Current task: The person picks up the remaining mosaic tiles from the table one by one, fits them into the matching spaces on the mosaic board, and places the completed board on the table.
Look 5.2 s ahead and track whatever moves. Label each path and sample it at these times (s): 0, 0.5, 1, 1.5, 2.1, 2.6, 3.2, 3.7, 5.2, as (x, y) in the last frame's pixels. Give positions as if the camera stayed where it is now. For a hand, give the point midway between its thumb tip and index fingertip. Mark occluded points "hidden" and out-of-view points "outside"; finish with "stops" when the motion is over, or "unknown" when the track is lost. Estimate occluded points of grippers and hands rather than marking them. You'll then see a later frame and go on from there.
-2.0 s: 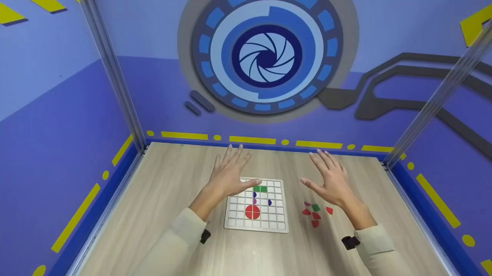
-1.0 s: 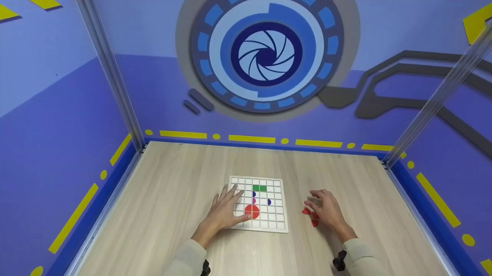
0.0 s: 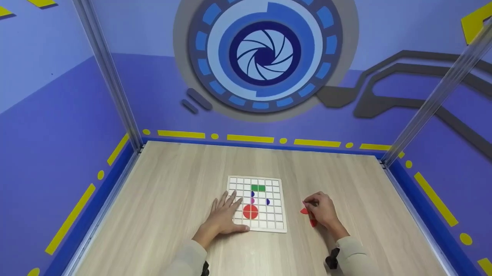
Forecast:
pink semicircle tile: (304, 202) (304, 202) (304, 202) (296, 202) (287, 201) (276, 199) (268, 194) stops
right hand: (308, 205) (308, 205) (308, 205) (304, 202) (291, 199) (280, 196) (272, 193) stops

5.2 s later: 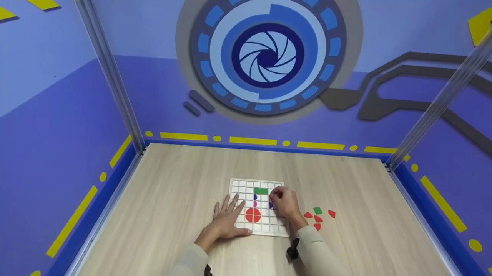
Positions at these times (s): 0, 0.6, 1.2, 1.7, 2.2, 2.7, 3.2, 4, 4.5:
green square tile: (317, 210) (317, 210) (317, 210) (317, 211) (316, 211) (317, 210) (306, 201) (273, 191) (271, 191)
right hand: (274, 198) (280, 193) (322, 203) (322, 212) (322, 212) (322, 211) (312, 201) (279, 191) (277, 191)

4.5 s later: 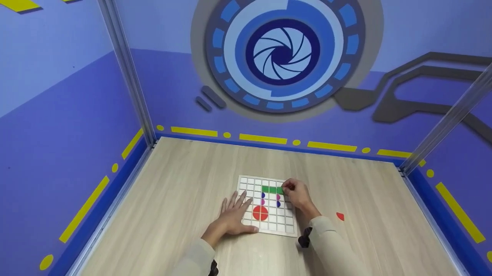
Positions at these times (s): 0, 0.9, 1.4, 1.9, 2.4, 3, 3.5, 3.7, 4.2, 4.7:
red quarter-circle tile: (316, 216) (316, 216) (316, 216) (316, 216) (316, 216) (316, 216) (316, 216) (315, 215) (316, 215) (303, 209)
right hand: (286, 190) (284, 193) (282, 195) (293, 198) (319, 214) (320, 217) (319, 217) (319, 217) (320, 216) (307, 211)

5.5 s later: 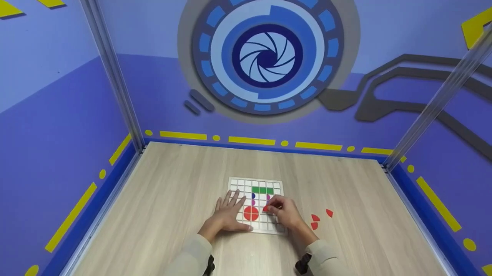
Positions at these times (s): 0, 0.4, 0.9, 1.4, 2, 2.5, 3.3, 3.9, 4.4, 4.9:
red quarter-circle tile: (329, 213) (329, 213) (329, 213) (329, 213) (329, 213) (329, 213) (329, 212) (329, 213) (330, 212) (308, 203)
right hand: (270, 209) (268, 210) (267, 210) (268, 211) (273, 212) (322, 206) (334, 215) (334, 216) (334, 216) (310, 206)

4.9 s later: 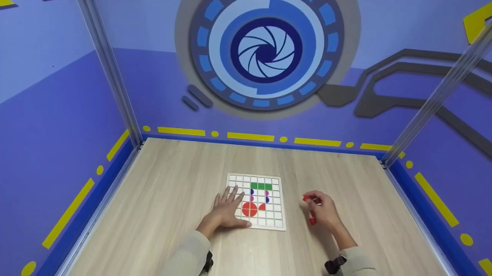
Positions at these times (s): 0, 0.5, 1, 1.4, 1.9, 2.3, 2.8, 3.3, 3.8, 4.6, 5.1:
red quarter-circle tile: (307, 199) (283, 201) (269, 205) stops
red quarter-circle tile: (314, 213) (314, 213) (314, 213) (314, 213) (314, 213) (314, 213) (314, 213) (314, 213) (313, 213) (302, 206) (274, 209)
right hand: (308, 201) (287, 202) (274, 204) (273, 204) (272, 206) (271, 207) (296, 202) (316, 210) (315, 215) (304, 207) (277, 211)

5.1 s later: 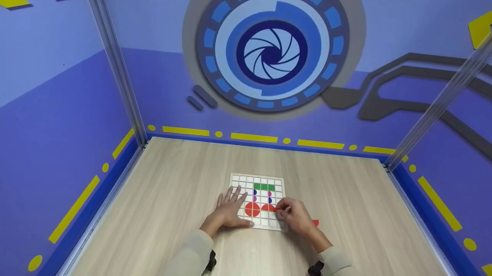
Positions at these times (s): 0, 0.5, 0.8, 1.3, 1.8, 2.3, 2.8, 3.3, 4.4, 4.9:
right hand: (280, 212) (276, 216) (276, 218) (275, 219) (274, 216) (288, 211) (316, 219) (318, 224) (316, 223) (313, 222)

